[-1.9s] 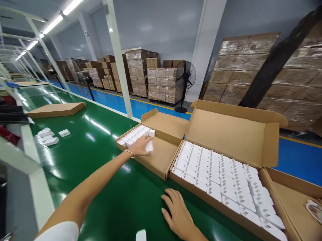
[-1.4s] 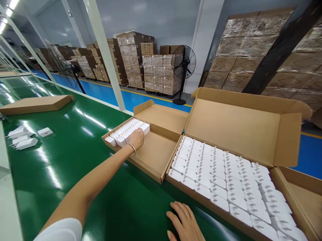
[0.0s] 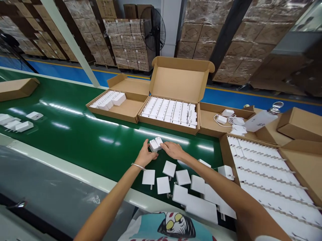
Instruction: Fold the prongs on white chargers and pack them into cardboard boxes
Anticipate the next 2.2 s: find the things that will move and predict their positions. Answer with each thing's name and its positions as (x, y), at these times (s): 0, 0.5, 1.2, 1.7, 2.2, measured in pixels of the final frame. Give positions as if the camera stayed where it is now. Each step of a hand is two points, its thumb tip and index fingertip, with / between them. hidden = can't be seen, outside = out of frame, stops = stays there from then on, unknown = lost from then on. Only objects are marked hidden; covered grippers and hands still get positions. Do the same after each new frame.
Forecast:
bunch of white chargers: (155, 144) (164, 154) (132, 156) (141, 154) (128, 142)
left hand: (154, 152)/(148, 139) (160, 159)/(168, 148) (128, 164)/(132, 150) (138, 164)/(146, 140) (115, 143)/(131, 137)
right hand: (163, 144)/(166, 145) (167, 166)/(168, 161) (138, 142)/(138, 141) (147, 134)/(145, 134) (144, 125)/(131, 129)

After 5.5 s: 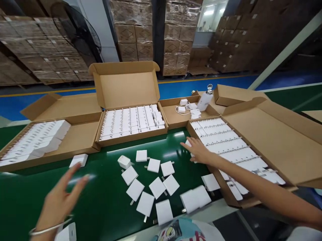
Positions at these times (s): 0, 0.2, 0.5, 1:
white charger: (189, 145) (188, 146) (175, 161) (137, 168)
white charger: hidden hidden (122, 189) (113, 172)
right hand: (188, 161)/(179, 146) (193, 160)/(187, 148) (176, 164)/(169, 158) (135, 173)/(129, 161)

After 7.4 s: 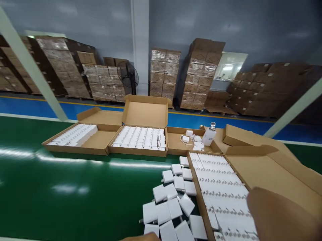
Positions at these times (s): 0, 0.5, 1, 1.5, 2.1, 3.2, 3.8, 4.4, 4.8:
bunch of white chargers: hidden hidden (123, 185) (125, 189) (110, 190) (126, 191) (117, 196) (104, 196) (99, 201)

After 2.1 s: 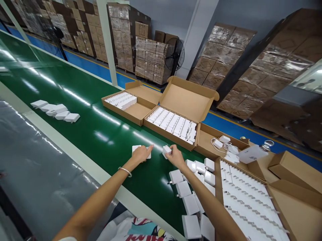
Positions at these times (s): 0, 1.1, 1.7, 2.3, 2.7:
bunch of white chargers: (142, 152) (154, 160) (148, 160) (146, 156) (142, 157)
left hand: (152, 147)/(147, 159) (148, 154)/(149, 150) (150, 159)/(148, 148) (141, 149)/(153, 152) (137, 149)/(148, 153)
right hand: (166, 154)/(169, 148) (157, 170)/(156, 155) (150, 173)/(153, 152) (146, 165)/(155, 140) (149, 154)/(149, 145)

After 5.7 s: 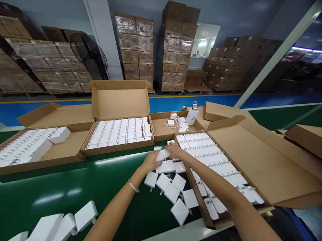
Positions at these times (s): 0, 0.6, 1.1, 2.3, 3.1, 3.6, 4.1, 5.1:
bunch of white chargers: (163, 155) (122, 161) (144, 159) (147, 156) (152, 153) (157, 151) (111, 165) outside
left hand: (161, 157)/(159, 153) (127, 163)/(124, 162) (141, 169)/(144, 149) (143, 159)/(143, 146) (150, 156)/(153, 153) (154, 158)/(153, 146) (110, 164)/(112, 154) (58, 191)/(88, 167)
right hand: (161, 152)/(160, 148) (146, 154)/(149, 152) (168, 146)/(166, 143) (154, 162)/(146, 154) (160, 151)/(154, 148) (162, 158)/(160, 146) (120, 167)/(122, 156) (74, 195)/(79, 164)

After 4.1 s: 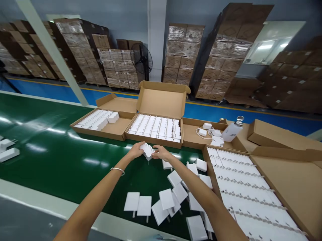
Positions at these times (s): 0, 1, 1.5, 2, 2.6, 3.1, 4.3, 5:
bunch of white chargers: (147, 151) (125, 151) (122, 153) (123, 158) (122, 143) (107, 122) (110, 124) (110, 124)
white charger: hidden hidden hidden hidden hidden hidden (162, 167) (145, 159)
white charger: hidden hidden hidden hidden hidden hidden (191, 157) (173, 173)
left hand: (143, 150)/(145, 142) (118, 154)/(135, 145) (130, 156)/(115, 143) (108, 161)/(127, 149) (119, 151)/(131, 137) (109, 126)/(109, 121) (169, 167)/(163, 163) (145, 166)/(144, 157)
right hand: (150, 155)/(152, 147) (128, 161)/(135, 141) (141, 144)/(140, 142) (130, 162)/(129, 150) (143, 156)/(144, 146) (150, 157)/(149, 152) (184, 156)/(184, 150) (179, 166)/(183, 159)

